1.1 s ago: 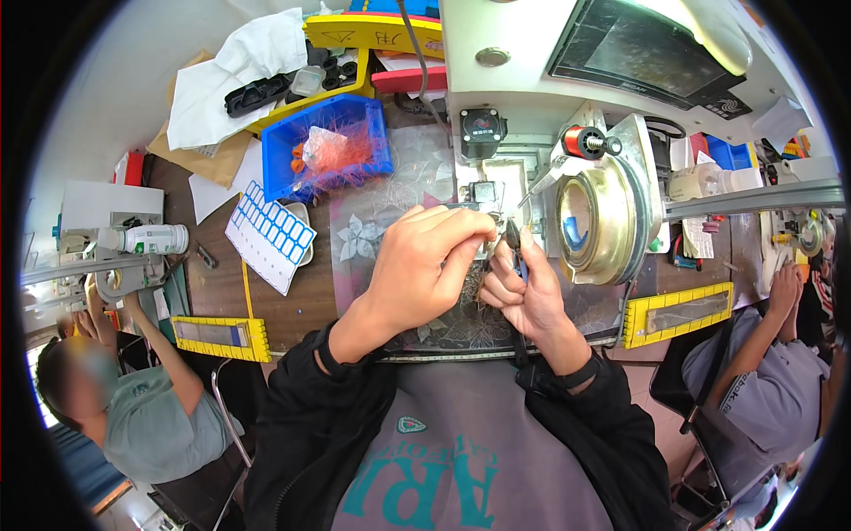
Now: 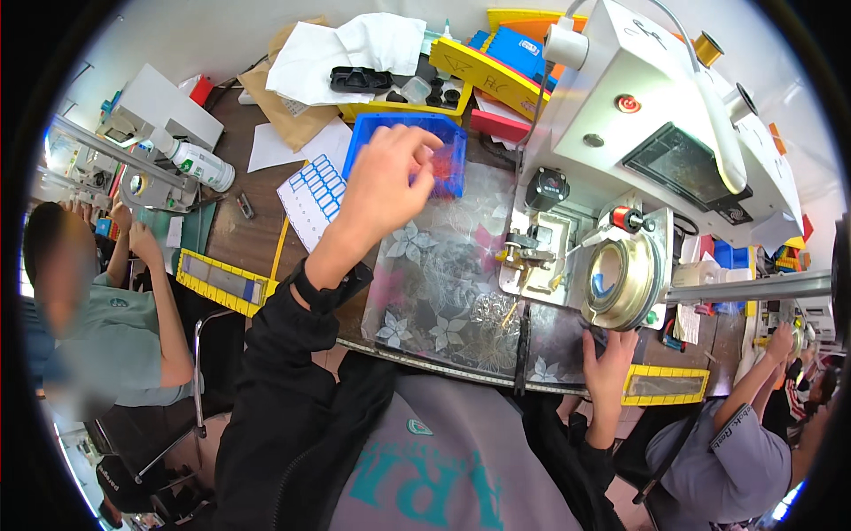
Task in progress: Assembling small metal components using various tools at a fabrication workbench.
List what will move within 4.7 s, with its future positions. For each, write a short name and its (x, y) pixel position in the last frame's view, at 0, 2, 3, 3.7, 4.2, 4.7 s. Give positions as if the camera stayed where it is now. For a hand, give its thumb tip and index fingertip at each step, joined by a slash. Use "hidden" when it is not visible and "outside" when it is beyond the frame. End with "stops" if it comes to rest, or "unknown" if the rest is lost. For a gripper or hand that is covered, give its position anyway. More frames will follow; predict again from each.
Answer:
left hand: (420, 165)/(429, 145) (487, 260)/(506, 221) (475, 226)/(471, 223) (496, 224)/(487, 223) (498, 225)/(489, 221) (507, 242)/(507, 239)
right hand: (590, 335)/(604, 320) (544, 284)/(550, 283) (506, 262)/(508, 258) (513, 248)/(511, 244) (486, 374)/(490, 361) outside

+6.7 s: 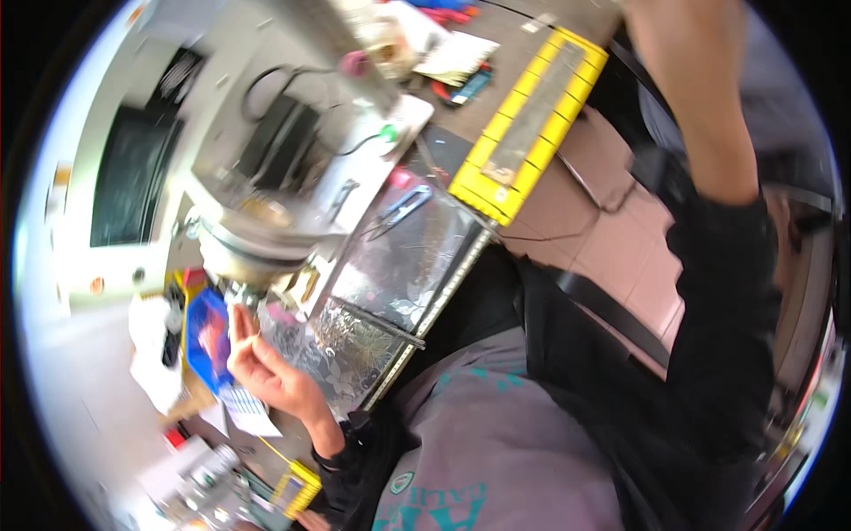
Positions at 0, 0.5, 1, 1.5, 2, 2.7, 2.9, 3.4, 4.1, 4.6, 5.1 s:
translucent glue bottle with needle tip: hidden hidden outside (353, 107) (217, 324) (223, 331) (234, 324) (224, 336) outside hidden hidden
left hand: (255, 338)/(257, 335) (280, 334)/(278, 331) (290, 320)/(279, 320) (291, 325)/(280, 326) (290, 323)/(278, 323) (290, 326)/(282, 323) (289, 325)/(281, 324) (288, 327)/(279, 326) (289, 330)/(278, 332) (288, 330)/(280, 332) (284, 324)/(275, 323)
right hand: outside (448, 21)/outside outside (369, 143)/(308, 38) (240, 388)/(185, 296) (252, 407)/(198, 321) (262, 407)/(205, 317) (254, 406)/(204, 322) outside outside (451, 130)/(405, 112)

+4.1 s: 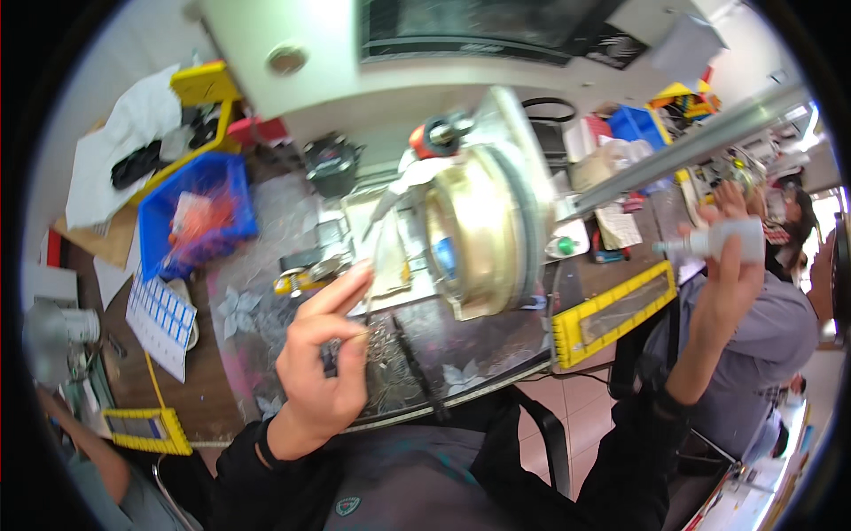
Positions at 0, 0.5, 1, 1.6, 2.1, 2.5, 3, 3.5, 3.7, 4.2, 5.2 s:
black utility knife: (419, 368) (419, 368) (419, 368) (433, 384) (464, 351) (392, 381) (357, 362) (358, 365) (406, 381) (370, 373) (467, 356)
small metal hook tied to clear line with red thread: hidden hidden hidden (387, 324) (395, 326) (401, 331) (399, 332) (399, 332) (399, 332) (399, 332) (407, 335)
left hand: (362, 329)/(354, 323) (361, 327)/(348, 321) (370, 321)/(365, 313) (378, 324)/(369, 314) (379, 325)/(370, 315) (381, 331)/(375, 321) stops
right hand: (730, 235)/(725, 204) (696, 127)/(691, 118) (615, 290)/(609, 253) (451, 410)/(451, 396) (447, 345)/(445, 327) (463, 478)/(465, 396) (418, 473)/(420, 390) (388, 462)/(400, 388) (434, 476)/(412, 414) (384, 483)/(401, 399) (482, 354)/(459, 335)

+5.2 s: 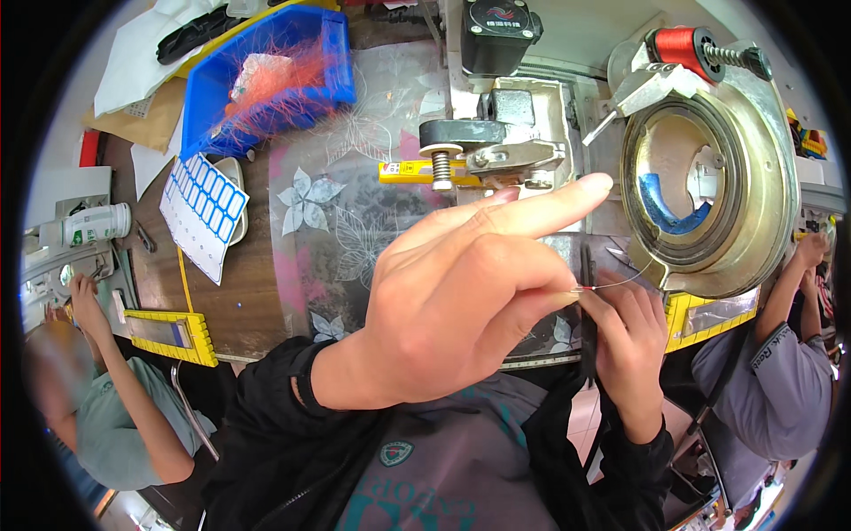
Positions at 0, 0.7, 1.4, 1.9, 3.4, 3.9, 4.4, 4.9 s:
black utility knife: (588, 316) (590, 293) stops
small metal hook tied to clear line with red thread: (582, 288) (583, 279) (609, 121) hidden hidden hidden hidden hidden
left hand: (555, 285)/(543, 266) (542, 274)/(549, 265) (567, 119)/(572, 105) (640, 168)/(640, 138) (670, 461)/(696, 416) (600, 377)/(654, 348) (590, 363)/(644, 344) (587, 362)/(643, 342)
right hand: (594, 315)/(583, 288) (624, 304)/(635, 281) (680, 277)/(699, 268) (668, 198)/(675, 146) unknown

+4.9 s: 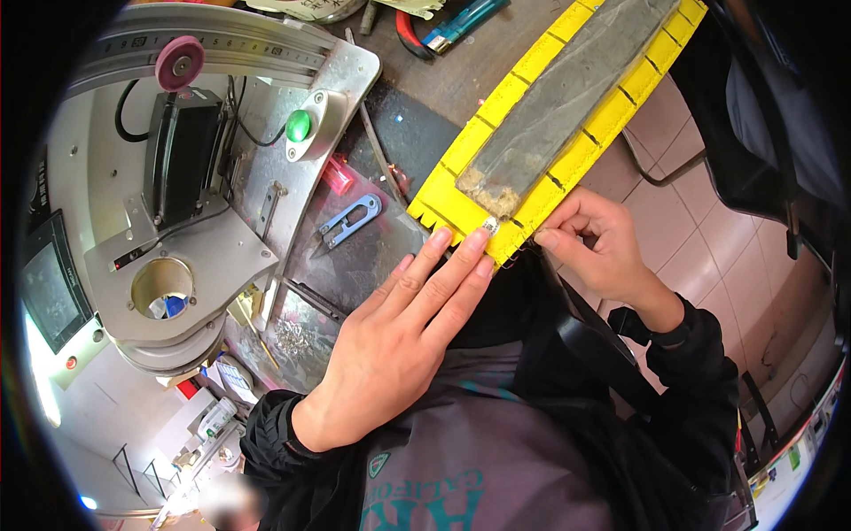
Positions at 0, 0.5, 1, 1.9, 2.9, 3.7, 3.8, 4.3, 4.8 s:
left hand: (434, 334)/(484, 264) (441, 332)/(492, 263) (460, 330)/(488, 264) (461, 322)/(493, 257) (420, 489)/(448, 487) (372, 446)/(369, 428) (355, 416)/(345, 401) (331, 379)/(324, 372) (322, 365)/(313, 360)
right hand: (541, 237)/(542, 230) (558, 246)/(561, 245) (653, 270)/(656, 267) (624, 231)/(623, 214) (590, 280)/(597, 294) (382, 383)/(342, 376) (375, 370)/(330, 364) (373, 351)/(329, 343) (377, 350)/(332, 343)

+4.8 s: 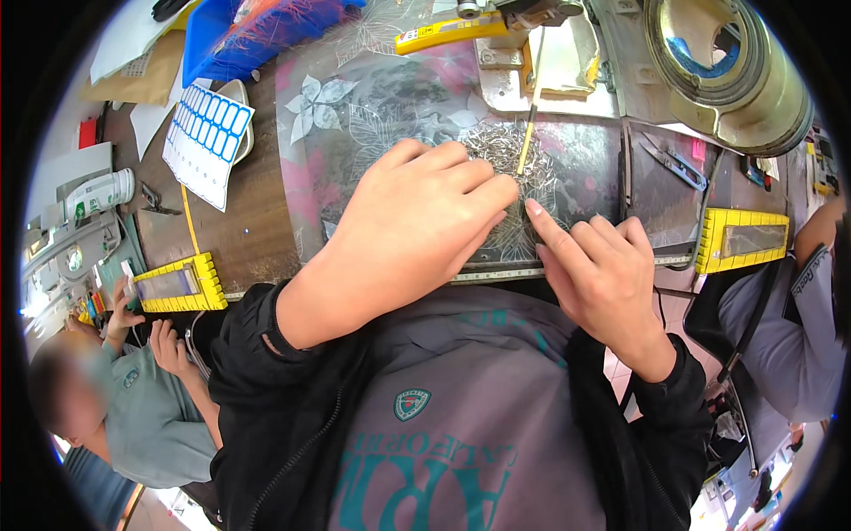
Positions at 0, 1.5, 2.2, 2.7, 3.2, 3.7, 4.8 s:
small bare metal hook: hidden hidden (564, 255) (583, 213) hidden hidden (585, 17)
left hand: (486, 216)/(497, 202) (467, 188)/(467, 185) (502, 251)/(522, 247) (528, 153)/(560, 122) (582, 7)/outside (584, 7)/(589, 7) outside/(396, 7)
right hand: (551, 251)/(531, 205) (558, 264)/(545, 229) (559, 279)/(569, 277) (589, 217)/(593, 233) (539, 240)/(555, 247) (529, 244)/(545, 250) (602, 14)/(597, 48)

